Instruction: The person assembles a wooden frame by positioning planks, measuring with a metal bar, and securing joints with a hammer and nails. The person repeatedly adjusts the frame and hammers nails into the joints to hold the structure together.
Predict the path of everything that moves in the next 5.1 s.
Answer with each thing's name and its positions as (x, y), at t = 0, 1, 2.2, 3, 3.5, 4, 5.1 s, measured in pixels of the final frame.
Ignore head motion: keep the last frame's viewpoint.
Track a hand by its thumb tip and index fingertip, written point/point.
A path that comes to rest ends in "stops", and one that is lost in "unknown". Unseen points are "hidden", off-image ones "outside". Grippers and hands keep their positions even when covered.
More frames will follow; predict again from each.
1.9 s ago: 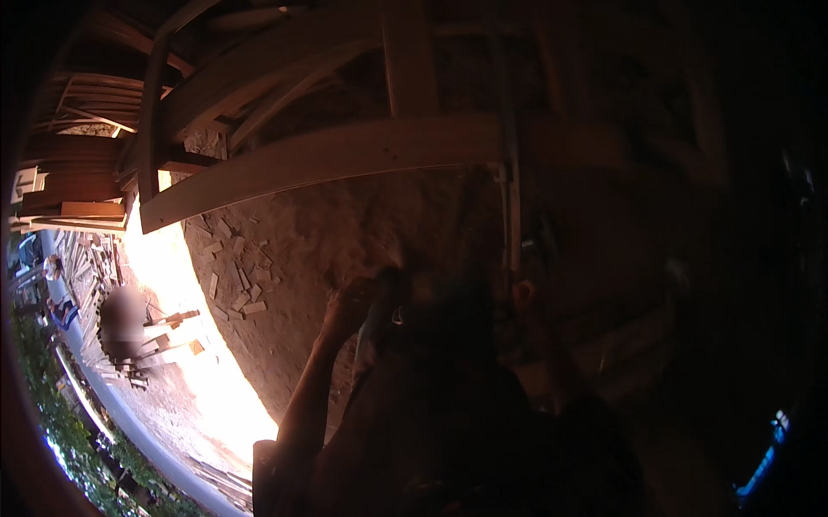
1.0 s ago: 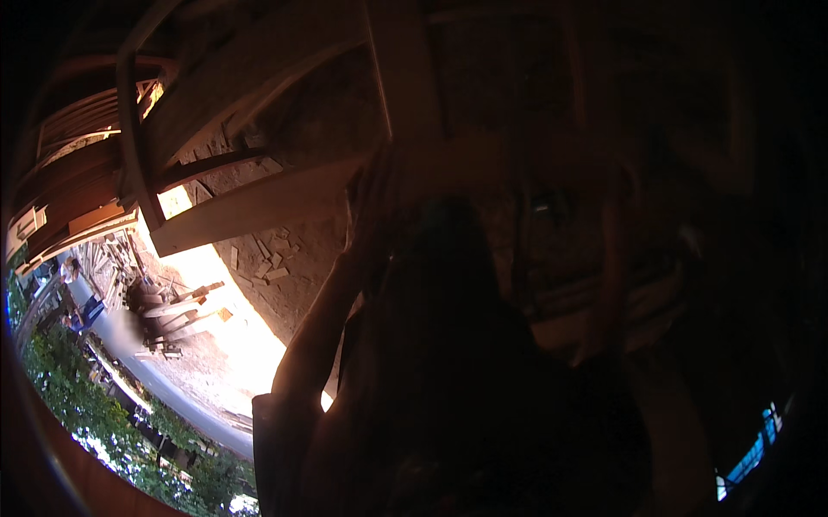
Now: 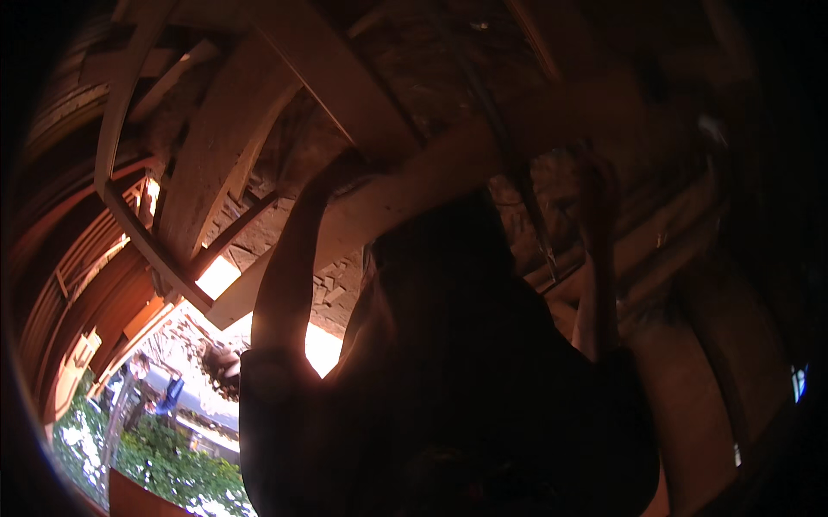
long metal bar clamp: (502, 136) (502, 136) (523, 157) (569, 177) (584, 188) stops
left hand: (392, 169)/(387, 145) (415, 171)/(415, 151) (559, 276)/(545, 263) (548, 253)/(540, 262) (530, 242)/(522, 254) (508, 258)/(494, 257) (738, 414)/(733, 412)
right hand: (579, 165)/(580, 154) (478, 202)/(478, 195) (548, 222)/(547, 217) (523, 219)/(519, 210) (529, 218)/(528, 207) (493, 278)/(494, 278) (601, 271)/(598, 274)

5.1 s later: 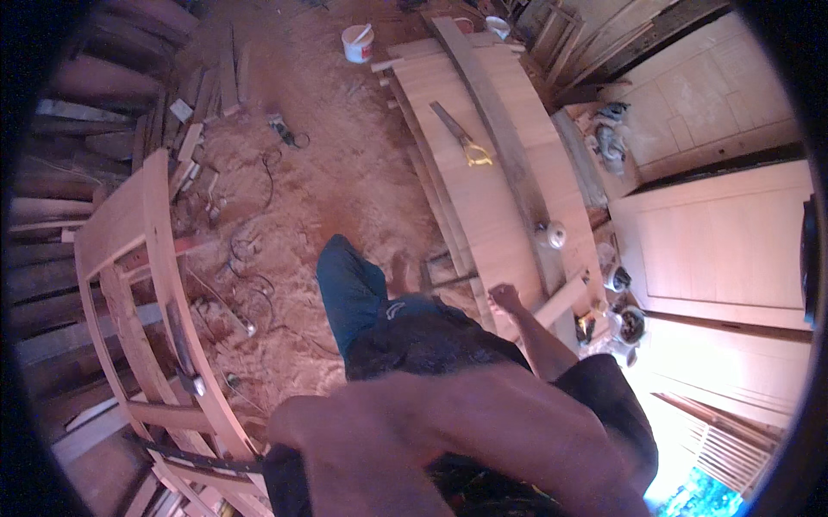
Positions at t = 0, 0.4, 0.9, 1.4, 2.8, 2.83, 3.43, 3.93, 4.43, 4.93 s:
left hand: outside outside outside/(277, 5) (242, 98)/(246, 102) outside outside outside outside outside outside
right hand: (488, 287)/(489, 294) (438, 234)/(442, 242) (390, 131)/(393, 137) (370, 39)/(372, 45) outside outside outside outside (473, 2)/(469, 6) (424, 11)/(418, 11)

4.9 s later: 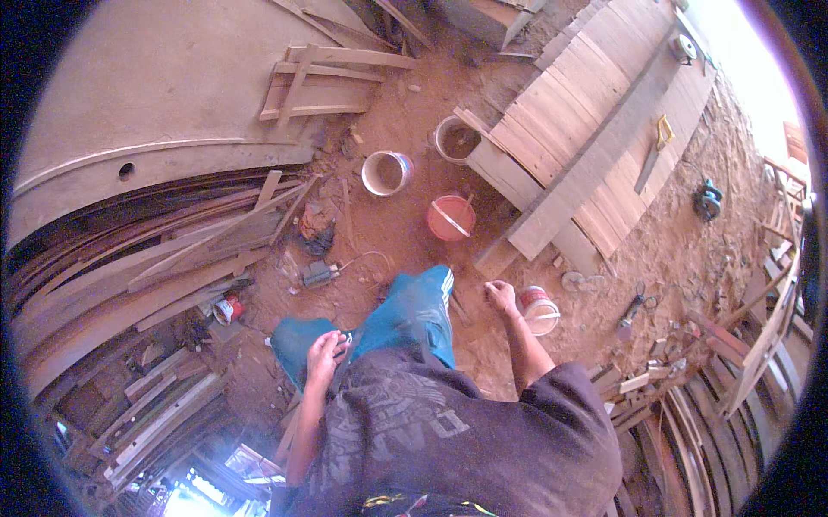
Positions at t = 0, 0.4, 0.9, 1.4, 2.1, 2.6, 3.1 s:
left hand: (332, 331)/(337, 330) (326, 309)/(331, 308) (302, 269)/(310, 268) (333, 320)/(341, 316) (403, 352)/(409, 344) (358, 375)/(359, 367) (369, 370)/(369, 361)
right hand: (484, 280)/(483, 287) (470, 258)/(469, 261) (455, 225)/(456, 227) (441, 164)/(448, 166) (382, 228)/(390, 229) (272, 280)/(278, 279) (281, 298)/(285, 295)

